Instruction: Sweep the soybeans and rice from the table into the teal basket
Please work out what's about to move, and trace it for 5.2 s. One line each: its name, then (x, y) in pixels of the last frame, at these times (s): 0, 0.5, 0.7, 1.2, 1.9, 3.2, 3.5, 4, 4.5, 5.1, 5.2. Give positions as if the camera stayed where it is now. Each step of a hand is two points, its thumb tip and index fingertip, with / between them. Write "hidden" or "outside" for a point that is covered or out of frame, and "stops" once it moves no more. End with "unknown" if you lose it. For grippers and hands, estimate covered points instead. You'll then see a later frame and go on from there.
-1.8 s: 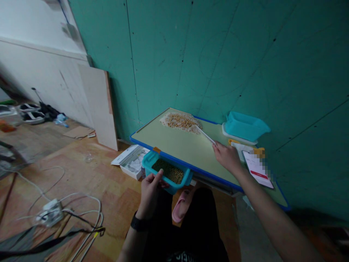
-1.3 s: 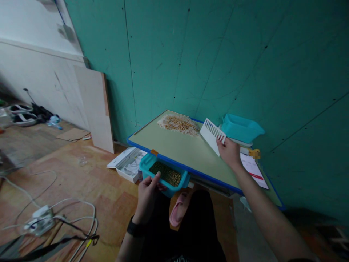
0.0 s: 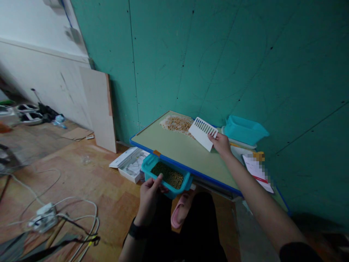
white slotted plastic scraper: (203, 133) (201, 132) (200, 132) (199, 132) (200, 132) (196, 131) (194, 132) stops
right hand: (208, 135)/(208, 135) (208, 132)/(208, 133) (208, 133)/(208, 133) (207, 133)/(207, 133) (207, 132)/(207, 133) (203, 133)/(203, 133) (202, 134)/(202, 134) stops

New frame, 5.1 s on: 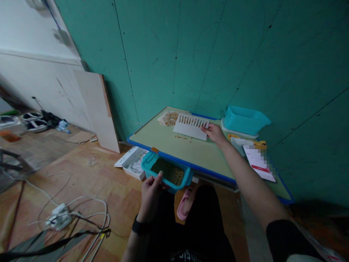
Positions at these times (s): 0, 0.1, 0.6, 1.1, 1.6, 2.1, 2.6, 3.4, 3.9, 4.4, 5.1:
white slotted plastic scraper: (191, 127) (190, 128) (187, 129) (190, 128) (187, 129) (187, 129) (185, 131) (188, 134) (203, 136) (208, 146) (190, 162)
right hand: (198, 127)/(199, 127) (198, 128)/(198, 128) (196, 130)/(196, 130) (197, 128)/(198, 128) (195, 130)/(196, 130) (194, 130)/(196, 130) (194, 132)/(194, 131) (197, 134)/(197, 134) (212, 138)/(211, 137) (217, 151)/(216, 151) (208, 171)/(199, 167)

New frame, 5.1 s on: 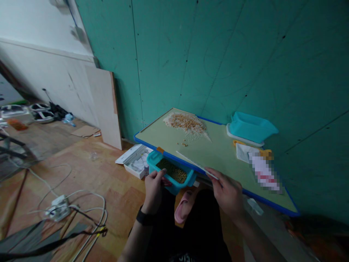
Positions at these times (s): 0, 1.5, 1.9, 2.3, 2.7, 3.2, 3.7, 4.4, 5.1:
white slotted plastic scraper: (196, 164) (202, 149) (199, 141) (194, 144) (193, 158) (179, 148) (180, 138) (193, 139) (207, 131)
right hand: (214, 175)/(205, 170) (213, 155)/(211, 155) (208, 145)/(207, 146) (205, 149)/(203, 148) (204, 163)/(202, 161) (195, 158)/(188, 155) (182, 148)/(178, 141) (200, 151)/(193, 142) (214, 143)/(212, 139)

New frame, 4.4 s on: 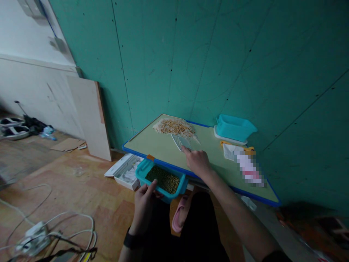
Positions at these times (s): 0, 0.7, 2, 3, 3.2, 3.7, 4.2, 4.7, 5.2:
white slotted plastic scraper: (182, 143) (195, 135) (196, 132) (201, 137) (199, 137) (195, 137) (192, 134) (185, 132) (183, 132)
right hand: (189, 154)/(183, 146) (202, 146)/(200, 141) (202, 135)/(203, 136) (206, 139)/(206, 142) (204, 138)/(205, 140) (201, 138)/(201, 139) (198, 135)/(198, 135) (190, 131)/(191, 132) (189, 132)/(191, 133)

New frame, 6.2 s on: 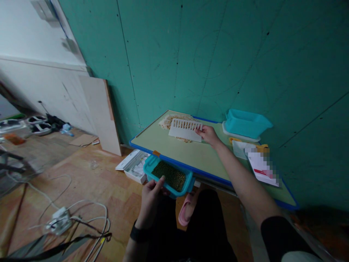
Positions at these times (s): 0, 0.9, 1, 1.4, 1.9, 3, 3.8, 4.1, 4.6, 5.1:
white slotted plastic scraper: (185, 130) (183, 131) (183, 132) (181, 133) (179, 135) (203, 137) (210, 149) (211, 151) (209, 160) (205, 149)
right hand: (193, 130)/(193, 130) (191, 132)/(192, 132) (190, 132)/(191, 132) (189, 133)/(190, 134) (187, 135)/(187, 134) (212, 139)/(212, 139) (221, 151)/(219, 149) (222, 155)/(221, 153) (221, 167)/(219, 167) (215, 156)/(214, 156)

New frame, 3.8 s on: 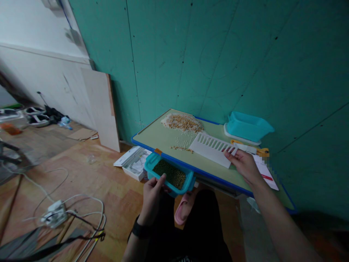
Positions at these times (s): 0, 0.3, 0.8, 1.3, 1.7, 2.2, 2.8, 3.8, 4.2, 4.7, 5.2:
teal basket with beans: (170, 174) (169, 174) (169, 174) (169, 174) (169, 174) (169, 174) (169, 174) (169, 173) (168, 173) (165, 173) (163, 171)
white slotted plastic scraper: (213, 150) (214, 152) (212, 161) (208, 150) (207, 148) (209, 149) (207, 153) (203, 154) (201, 157) (191, 148) (186, 147)
left hand: (166, 175)/(162, 186) (166, 175)/(162, 186) (166, 175)/(163, 185) (165, 173)/(162, 184) (164, 174)/(161, 185) (165, 174)/(162, 185) (165, 174)/(162, 185) (165, 174)/(163, 185) (165, 174)/(163, 185) (158, 171)/(156, 181) (156, 167)/(153, 177)
right hand: (224, 153)/(222, 151) (225, 156)/(223, 154) (223, 168)/(221, 168) (218, 157)/(217, 157) (217, 152)/(216, 152) (219, 153)/(218, 153) (218, 157)/(217, 156) (214, 158)/(213, 157) (212, 161)/(210, 161) (200, 155)/(199, 156) (195, 152)/(194, 152)

